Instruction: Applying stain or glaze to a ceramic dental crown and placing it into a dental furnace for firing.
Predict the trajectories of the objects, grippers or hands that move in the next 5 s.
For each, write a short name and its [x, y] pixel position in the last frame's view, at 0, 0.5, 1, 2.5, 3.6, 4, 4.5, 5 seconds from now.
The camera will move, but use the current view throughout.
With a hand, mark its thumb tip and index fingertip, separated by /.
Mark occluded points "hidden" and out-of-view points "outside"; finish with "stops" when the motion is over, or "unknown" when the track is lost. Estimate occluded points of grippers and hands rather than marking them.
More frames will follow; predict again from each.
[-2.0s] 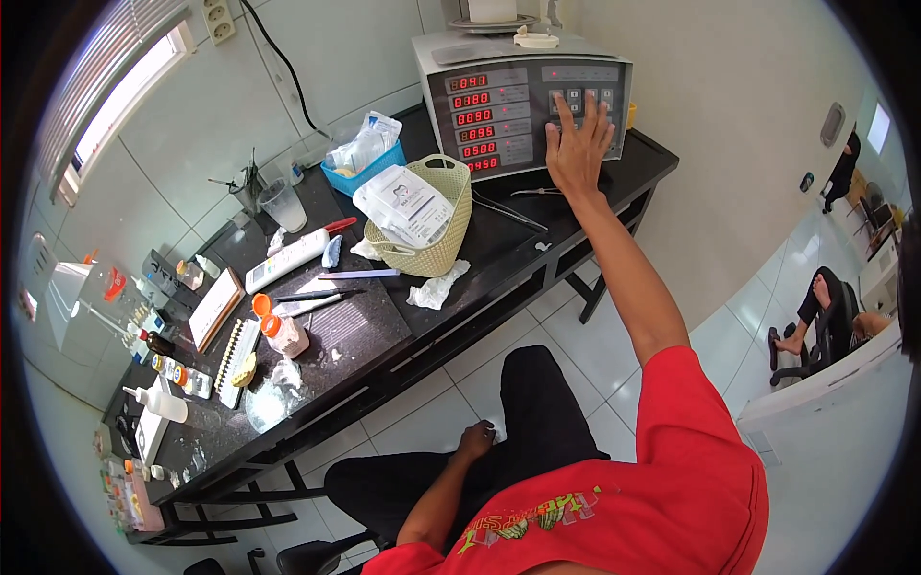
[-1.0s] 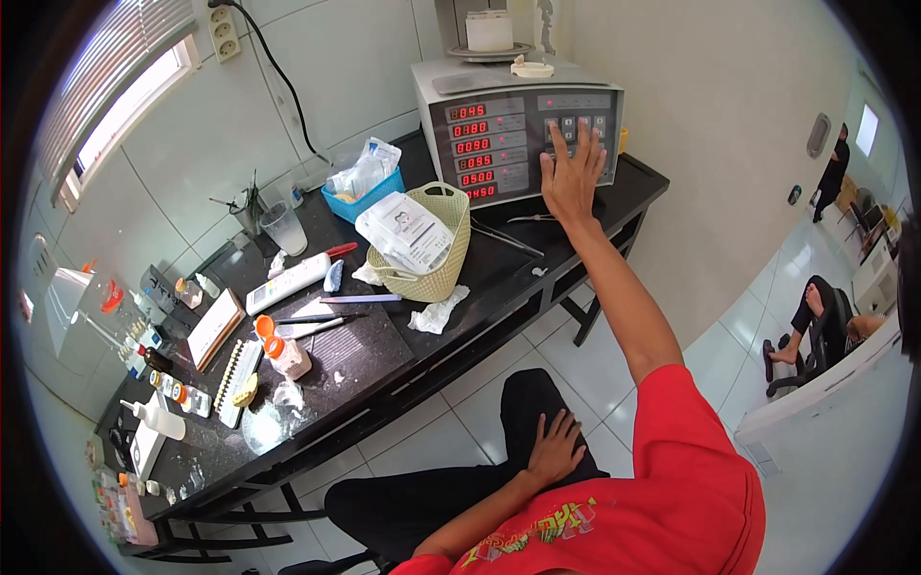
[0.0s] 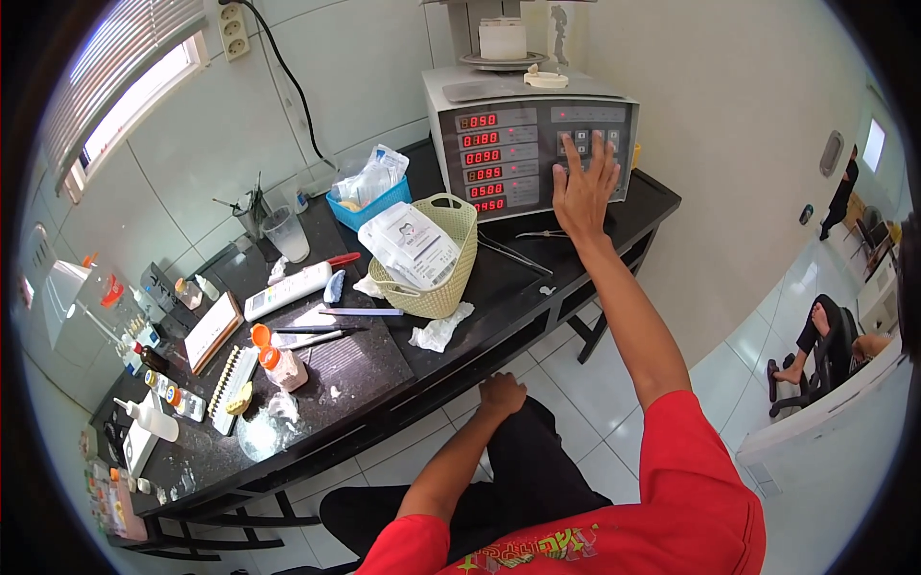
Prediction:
left hand: [522, 387]/[509, 383] [538, 392]/[519, 389] [540, 390]/[522, 389] [617, 538]/[618, 549] [563, 539]/[562, 532] stops

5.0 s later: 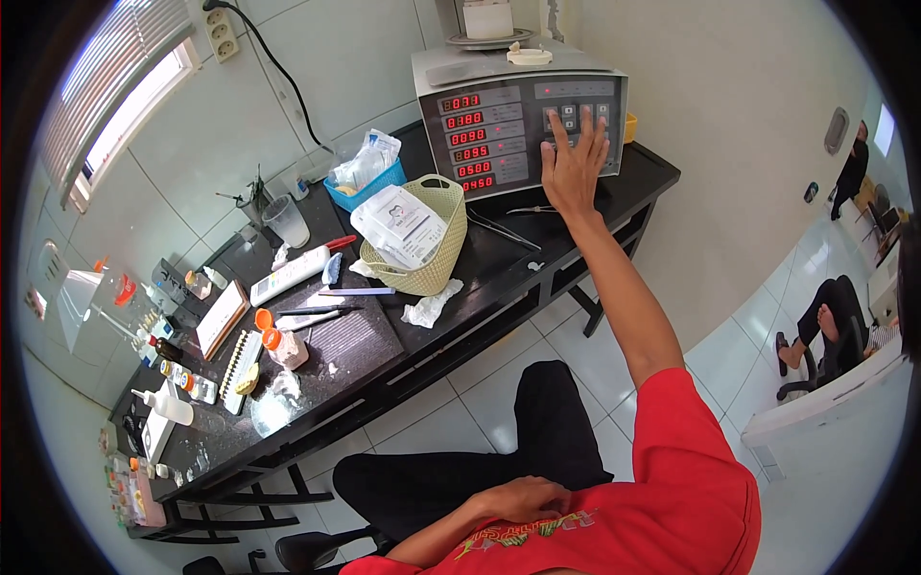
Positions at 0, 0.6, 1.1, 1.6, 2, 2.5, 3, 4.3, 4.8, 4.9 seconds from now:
left hand: [559, 517]/[562, 509] [558, 514]/[564, 509] [534, 459]/[538, 445] [490, 439]/[489, 433] [494, 448]/[490, 440] stops

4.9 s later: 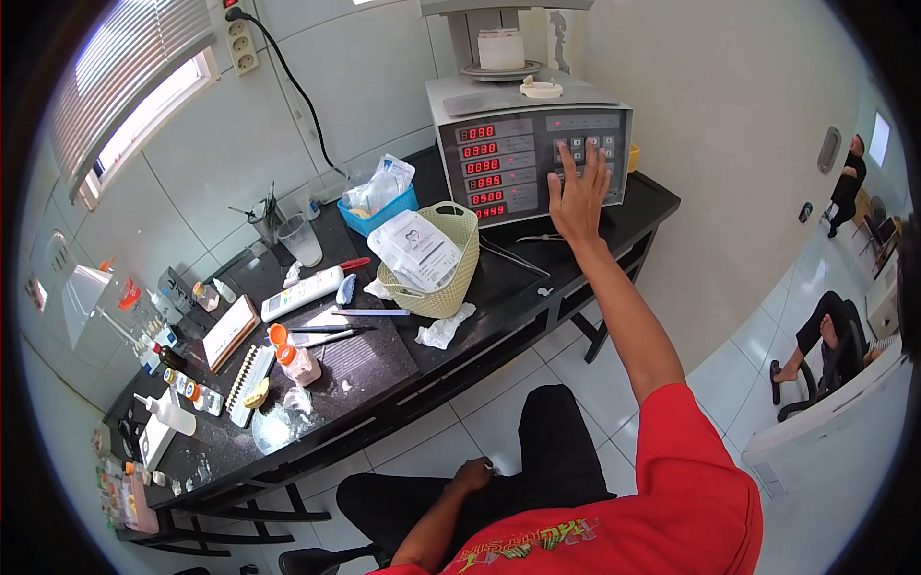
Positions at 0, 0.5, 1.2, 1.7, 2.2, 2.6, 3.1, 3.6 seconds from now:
left hand: [494, 472]/[491, 466] [495, 466]/[492, 461] [496, 462]/[493, 458] [508, 457]/[506, 456] [509, 454]/[502, 450] [496, 456]/[491, 443] [450, 460]/[446, 445] [331, 452]/[342, 432]
right hand: [552, 176]/[561, 146] [556, 169]/[566, 139] [587, 397]/[601, 378] [578, 437]/[570, 443] [573, 405]/[571, 393] [497, 433]/[494, 427] [437, 476]/[434, 476] [467, 462]/[452, 458]

